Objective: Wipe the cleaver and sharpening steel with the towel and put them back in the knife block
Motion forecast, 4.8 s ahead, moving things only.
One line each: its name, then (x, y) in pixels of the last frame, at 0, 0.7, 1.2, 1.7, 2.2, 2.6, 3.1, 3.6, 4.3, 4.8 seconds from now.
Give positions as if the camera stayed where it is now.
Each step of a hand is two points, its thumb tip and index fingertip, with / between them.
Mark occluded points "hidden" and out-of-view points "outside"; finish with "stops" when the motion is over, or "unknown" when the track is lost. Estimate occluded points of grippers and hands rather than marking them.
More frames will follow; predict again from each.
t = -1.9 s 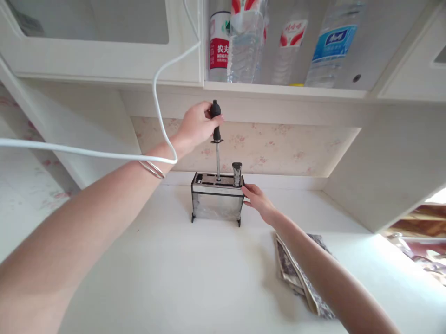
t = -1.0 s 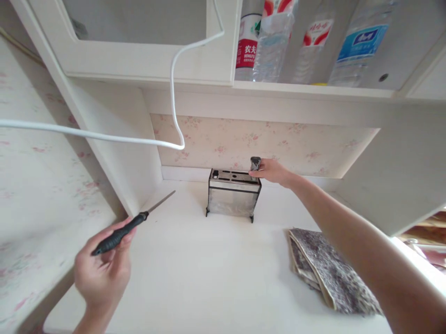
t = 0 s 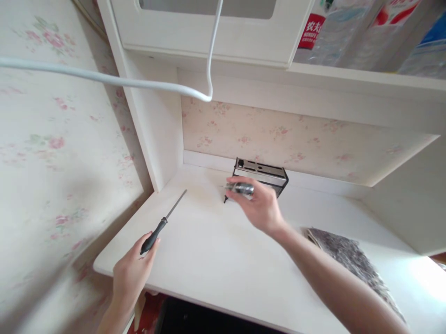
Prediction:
steel cleaver: (233, 187) (192, 215) stops
metal knife block with black frame: (261, 180) (261, 180) (261, 180) (261, 180) (242, 178) (219, 164) (213, 159) stops
grey-purple patterned towel: (348, 263) (348, 263) (348, 263) (348, 263) (348, 263) (348, 263) (348, 263) (301, 248) (241, 230) (231, 227)
left hand: (156, 242)/(151, 235) (159, 245)/(153, 237) (157, 242)/(152, 237) (155, 244)/(151, 237) (156, 242)/(151, 236) (155, 242)/(151, 236) (156, 241)/(152, 236) (159, 240)/(154, 235) (159, 241)/(152, 236) (198, 249)/(197, 240)
right hand: (232, 192)/(230, 181) (192, 237)/(186, 239) (187, 244)/(186, 248) (262, 187)/(270, 175) (258, 179)/(269, 168) (233, 163)/(241, 154) (229, 170)/(238, 155) unknown

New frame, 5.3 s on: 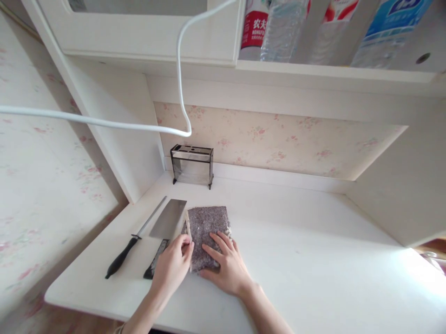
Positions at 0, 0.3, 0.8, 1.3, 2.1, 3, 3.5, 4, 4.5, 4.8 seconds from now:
grey-purple patterned towel: (208, 237) (206, 233) (203, 234) (193, 233) stops
left hand: (190, 244)/(190, 242) (182, 233)/(184, 233) (169, 239)/(166, 236) (147, 244)/(147, 238) (131, 241)/(135, 232) (152, 256)/(158, 242) (154, 255)/(157, 243) (230, 307)/(237, 314) (241, 289)/(251, 299) (241, 291)/(252, 301)
right hand: (203, 273)/(203, 245) (204, 267)/(205, 240) (217, 244)/(215, 233) (214, 249)/(213, 239) (213, 247)/(211, 238) (209, 252)/(208, 236) (218, 244)/(218, 254) (223, 239)/(222, 251) (233, 229)/(238, 245) (233, 230)/(238, 247)

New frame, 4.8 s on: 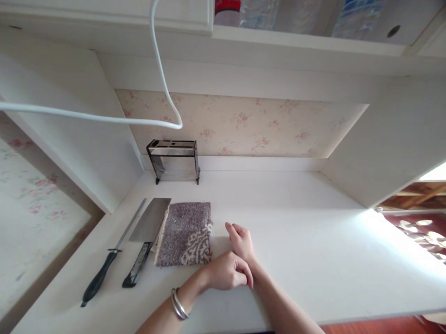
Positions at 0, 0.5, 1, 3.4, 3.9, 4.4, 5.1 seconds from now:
metal knife block with black frame: (174, 161) (174, 161) (174, 161) hidden (214, 161) (236, 161) (236, 161)
right hand: (227, 223)/(234, 238) (228, 222)/(234, 238) (226, 223)/(233, 238) (219, 224)/(228, 239) (219, 225)/(228, 240) (219, 226)/(225, 242) (216, 228)/(216, 221)

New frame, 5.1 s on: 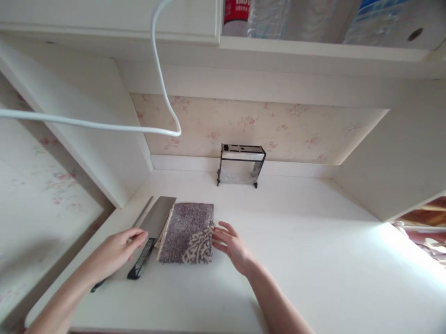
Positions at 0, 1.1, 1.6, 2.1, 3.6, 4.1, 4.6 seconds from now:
steel cleaver: (154, 228) (177, 224) (221, 212) hidden (232, 228) (207, 200) (233, 200)
grey-purple patterned towel: (187, 233) (224, 217) (246, 208) (240, 226) (277, 217) (263, 215) (237, 225)
right hand: (217, 230)/(218, 223) (234, 218)/(233, 211) (239, 227)/(238, 214) (232, 234)/(232, 234) (275, 214)/(272, 210) (272, 215)/(265, 209) (229, 228)/(231, 222)

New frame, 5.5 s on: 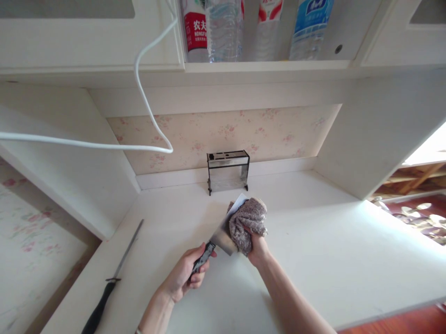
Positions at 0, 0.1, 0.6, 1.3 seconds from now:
steel cleaver: (222, 237) (223, 240) (228, 246) (236, 230)
grey-purple patterned towel: (247, 223) (254, 220) (269, 215) (307, 223)
left hand: (205, 245)/(214, 256) (206, 246)/(215, 258) (208, 248)/(216, 264) (233, 249)/(232, 251)
right hand: (240, 223)/(240, 219) (246, 220)/(245, 214) (263, 213)/(262, 208) (311, 221)/(305, 212)

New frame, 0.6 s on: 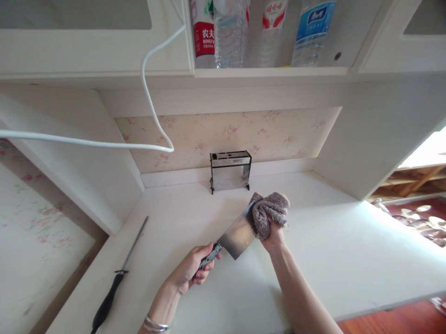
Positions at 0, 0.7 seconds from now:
steel cleaver: (231, 240) (238, 226)
grey-purple patterned towel: (270, 212) (306, 221)
left hand: (212, 242)/(219, 257) (235, 244)/(234, 246)
right hand: (264, 211)/(263, 206) (310, 219)/(305, 210)

